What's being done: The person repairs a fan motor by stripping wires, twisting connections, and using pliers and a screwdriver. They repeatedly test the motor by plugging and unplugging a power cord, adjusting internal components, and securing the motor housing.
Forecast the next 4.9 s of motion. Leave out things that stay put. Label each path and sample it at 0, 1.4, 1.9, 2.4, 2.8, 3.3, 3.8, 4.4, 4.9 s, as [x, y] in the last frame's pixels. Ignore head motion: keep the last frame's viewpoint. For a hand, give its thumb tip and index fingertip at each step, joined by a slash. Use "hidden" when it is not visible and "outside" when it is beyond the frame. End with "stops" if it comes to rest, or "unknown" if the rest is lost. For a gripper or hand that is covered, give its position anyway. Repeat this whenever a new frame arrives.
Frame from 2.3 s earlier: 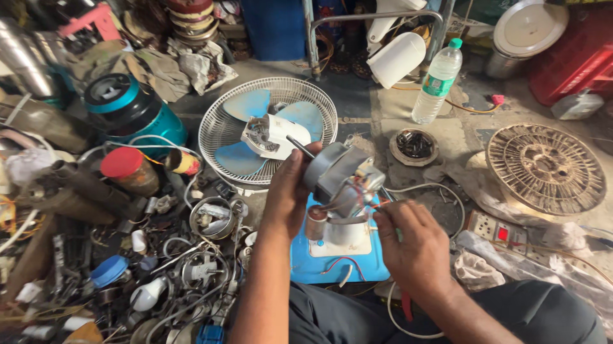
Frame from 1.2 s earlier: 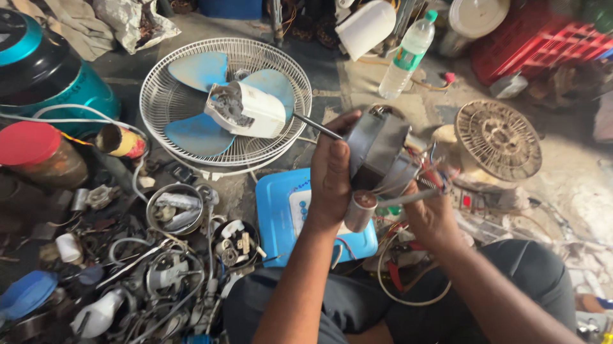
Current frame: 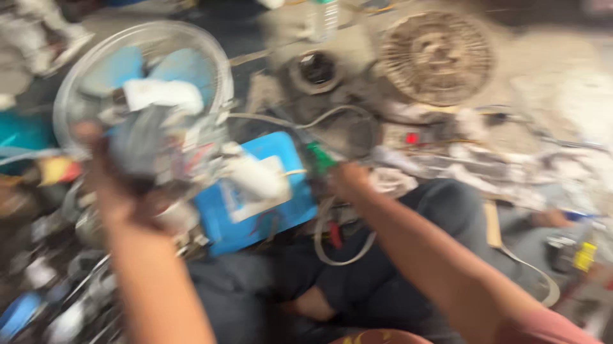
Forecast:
table fan body with exposed motor and blue base: [158, 148] [166, 150] [166, 146] [176, 138] [177, 137] [183, 138] stops
small yellow-handled screwdriver: hidden hidden [323, 183] [273, 169] [275, 168] [252, 170] [252, 168] [278, 87] [265, 100]
left hand: [73, 131]/[136, 116] [163, 185]/[144, 177] [172, 180]/[129, 153] [147, 154]/[143, 89] [163, 164]/[140, 94] [181, 171]/[149, 89] [162, 162]/[152, 92] [177, 173]/[164, 82] [173, 180]/[160, 91]
right hand: [331, 177]/[331, 170] [303, 231]/[307, 226] [339, 182]/[335, 188] [269, 179]/[268, 161] [269, 178]/[271, 162] [260, 179]/[258, 164] [259, 182]/[267, 166] [285, 101]/[274, 82] [253, 110]/[244, 94]

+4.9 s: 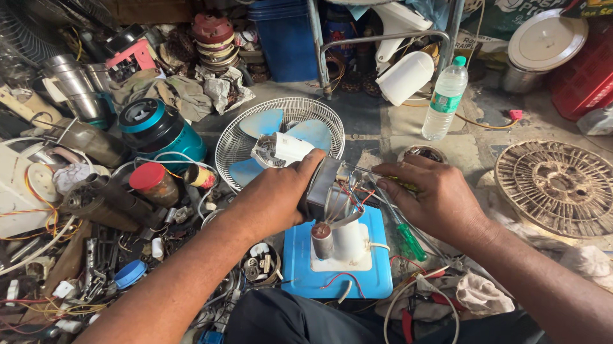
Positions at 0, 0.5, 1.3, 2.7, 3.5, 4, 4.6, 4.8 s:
small yellow-handled screwdriver: [395, 181] [382, 179] [377, 171] hidden hidden hidden hidden hidden
long thin metal bolt: hidden hidden hidden [492, 219] [449, 257] [417, 287] [363, 256] [369, 243]
left hand: [296, 217]/[317, 153] [297, 219]/[318, 151] [298, 219]/[325, 150] [266, 202]/[271, 197] [263, 240]/[252, 237] [390, 318]/[385, 307] [333, 240]/[333, 248] [309, 224]/[310, 233]
right hand: [383, 185]/[379, 171] [383, 185]/[375, 170] [395, 185]/[392, 167] [472, 220]/[475, 223] [457, 242]/[463, 242] [398, 321]/[401, 317] [374, 264]/[377, 254] [393, 227]/[395, 218]

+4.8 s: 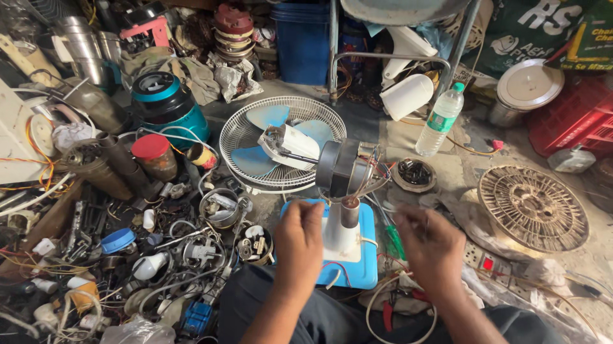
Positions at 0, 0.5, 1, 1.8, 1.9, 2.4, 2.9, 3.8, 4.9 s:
long thin metal bolt: [372, 225] [389, 198] [376, 208] hidden hidden hidden hidden hidden hidden
left hand: [321, 203]/[318, 212] [327, 176]/[321, 171] [328, 177]/[325, 172] [329, 176]/[325, 171] [330, 175]/[326, 175] [330, 169]/[327, 168] [332, 176]/[331, 167] stops
right hand: [393, 216]/[396, 208] [379, 193]/[382, 181] [375, 198]/[375, 188] [373, 192]/[367, 174] [374, 186]/[380, 177] [369, 184]/[372, 181] [367, 183]/[369, 177] [413, 218]/[410, 198] [401, 192]/[401, 179]

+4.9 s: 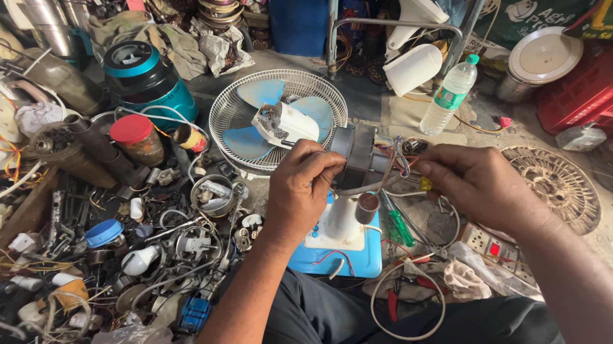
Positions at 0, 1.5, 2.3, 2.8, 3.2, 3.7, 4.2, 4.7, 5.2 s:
table fan body with exposed motor and blue base: [360, 156] [358, 158] [359, 157] [357, 159] [358, 159] [358, 159] [355, 163] [356, 161] [350, 166]
small yellow-handled screwdriver: [423, 181] [419, 182] [422, 182] [417, 186] [424, 183] [405, 182] [397, 186] [397, 186] hidden
left hand: [340, 164]/[341, 157] [337, 166]/[337, 158] [338, 168]/[338, 161] [337, 168]/[337, 160] [338, 168]/[337, 161] [336, 167]/[333, 160] [331, 168]/[328, 165] [331, 165]/[331, 162] [299, 187]/[295, 176]
right hand: [416, 180]/[415, 165] [412, 191]/[417, 172] [405, 190]/[414, 174] [408, 194]/[417, 177] [405, 192]/[416, 177] [410, 187]/[413, 183] [399, 198]/[407, 210] [394, 193]/[398, 209] [460, 208]/[464, 203]

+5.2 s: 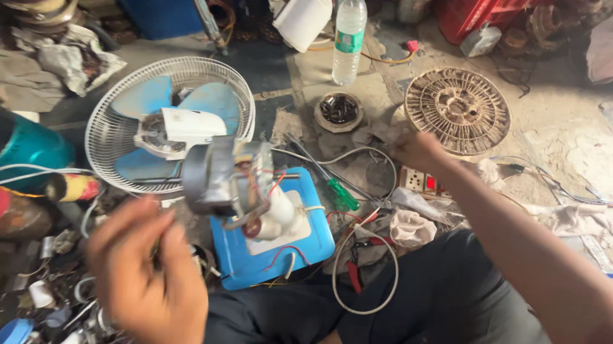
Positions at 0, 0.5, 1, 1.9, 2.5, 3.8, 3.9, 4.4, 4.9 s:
table fan body with exposed motor and blue base: [228, 179] [228, 179] [228, 179] [245, 173] [252, 172] [243, 172] [244, 172] [227, 173] [227, 173]
long thin metal bolt: hidden hidden hidden hidden [301, 113] [266, 143] [238, 132] [338, 214] [324, 262]
left hand: [174, 229]/[162, 219] [364, 329]/[359, 325] [343, 314]/[341, 307] [257, 134]/[261, 126] [235, 143]/[232, 138] [254, 155]/[244, 157] [255, 157]/[242, 160] [325, 262]/[312, 244] [327, 269]/[319, 267]
right hand: [389, 151]/[392, 144] [394, 170]/[401, 166] [386, 163]/[403, 159] [319, 141]/[304, 131] [272, 144]/[277, 145] [273, 150]/[248, 136] [259, 144]/[245, 133] [350, 222]/[342, 208] [334, 255]/[335, 257]

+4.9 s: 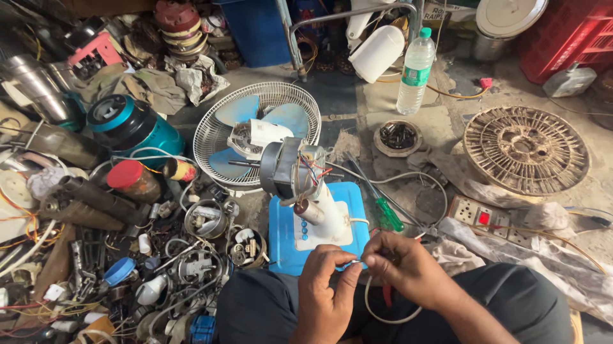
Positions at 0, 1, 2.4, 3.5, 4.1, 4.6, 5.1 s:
table fan body with exposed motor and blue base: [290, 168] [290, 168] [291, 174] [304, 184] stops
long thin metal bolt: [356, 263] [404, 227] [342, 162] [548, 283] outside [557, 270] [433, 224]
left hand: [357, 267]/[351, 264] [282, 251]/[293, 276] [272, 176]/[273, 163] [348, 293]/[358, 312] [370, 299]/[367, 306] [405, 320]/[391, 314] [468, 309]/[453, 295]
right hand: [367, 260]/[368, 263] [352, 245]/[351, 238] [330, 175]/[322, 170] [530, 291]/[544, 303] [612, 222]/[610, 235] [533, 269]/[538, 275] [435, 242]/[434, 231]

